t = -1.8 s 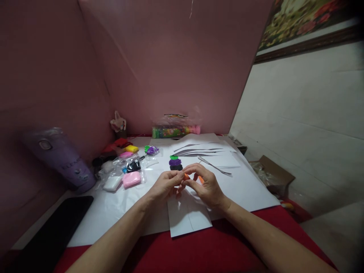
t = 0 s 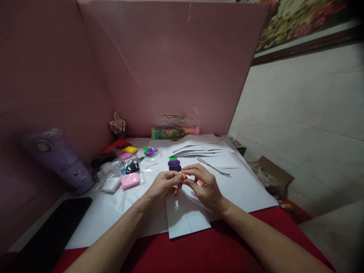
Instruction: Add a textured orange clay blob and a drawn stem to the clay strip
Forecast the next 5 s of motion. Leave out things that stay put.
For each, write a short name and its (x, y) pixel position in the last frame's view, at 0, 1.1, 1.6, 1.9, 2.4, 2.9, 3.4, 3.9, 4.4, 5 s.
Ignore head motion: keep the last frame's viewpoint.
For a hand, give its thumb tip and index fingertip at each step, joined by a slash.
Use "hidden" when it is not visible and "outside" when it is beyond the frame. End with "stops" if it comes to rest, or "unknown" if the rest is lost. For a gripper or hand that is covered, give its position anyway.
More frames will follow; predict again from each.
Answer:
orange clay blob: (184, 177) (185, 178) (184, 178) (184, 178) (184, 176) (182, 174) (181, 190) (180, 191) stops
left hand: (184, 174)/(185, 181) (184, 174)/(185, 181) (184, 174)/(185, 182) (184, 175)/(185, 182) (183, 171)/(185, 182) (169, 204)/(165, 188) stops
right hand: (184, 180)/(181, 175) (184, 180)/(182, 177) (183, 180)/(182, 177) (183, 180)/(181, 177) (185, 178)/(183, 175) (182, 176)/(182, 175) (184, 191)/(182, 192) (186, 193)/(182, 193) (189, 198)/(176, 192) (190, 200)/(177, 197)

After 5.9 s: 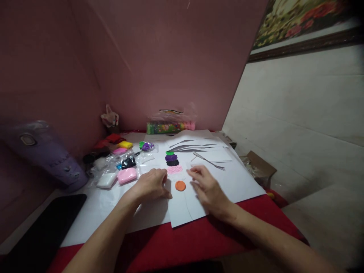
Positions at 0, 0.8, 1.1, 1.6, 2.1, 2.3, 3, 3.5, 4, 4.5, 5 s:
metal fork: (209, 162) (210, 145) (205, 164) (202, 159) (194, 164) (196, 166) (195, 168) (197, 166) stops
left hand: (170, 196)/(164, 183) (170, 196)/(164, 183) (170, 194)/(164, 182) (167, 190)/(164, 181) stops
right hand: (196, 178)/(187, 170) (208, 146)/(208, 147) (202, 163)/(205, 164) (198, 166)/(198, 168) (185, 169)/(188, 169) (185, 171)/(190, 171) (188, 176)/(189, 177) (191, 174)/(192, 174) (188, 170)/(189, 171) (190, 174)/(190, 174) (191, 172)/(191, 173)

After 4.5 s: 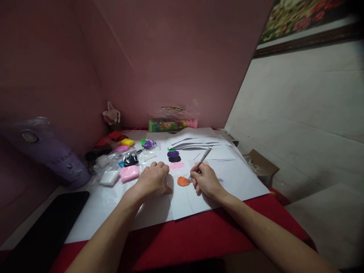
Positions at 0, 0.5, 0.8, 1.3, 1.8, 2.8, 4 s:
right hand: (193, 173)/(193, 173) (194, 170)/(194, 171) (196, 169)/(195, 170) (189, 170)/(189, 171) (191, 169)/(191, 169) (190, 170)/(190, 172) (197, 166)/(196, 168)

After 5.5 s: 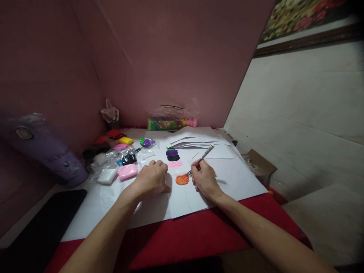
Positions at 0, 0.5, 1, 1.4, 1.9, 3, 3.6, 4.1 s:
right hand: (193, 166)/(193, 168) (194, 165)/(193, 167) (195, 165)/(194, 166) (194, 164)/(194, 167) (194, 165)/(193, 168) (194, 172)/(192, 174) stops

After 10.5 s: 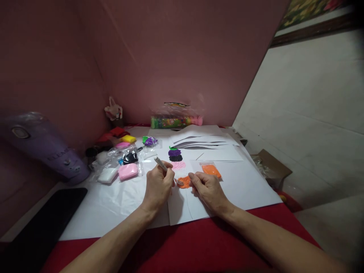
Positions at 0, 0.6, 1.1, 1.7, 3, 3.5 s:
metal fork: (168, 172) (162, 174) (159, 174) (156, 174) (157, 172) (154, 170)
left hand: (171, 169)/(173, 169) (168, 170)/(167, 172) (165, 171)/(164, 170) (161, 171)/(161, 169) (161, 168)/(162, 167) (158, 167)/(158, 165)
right hand: (189, 174)/(191, 188) (189, 175)/(191, 189) (186, 181)/(197, 194) (187, 181)/(198, 194) (185, 191)/(195, 202) (185, 191)/(196, 200)

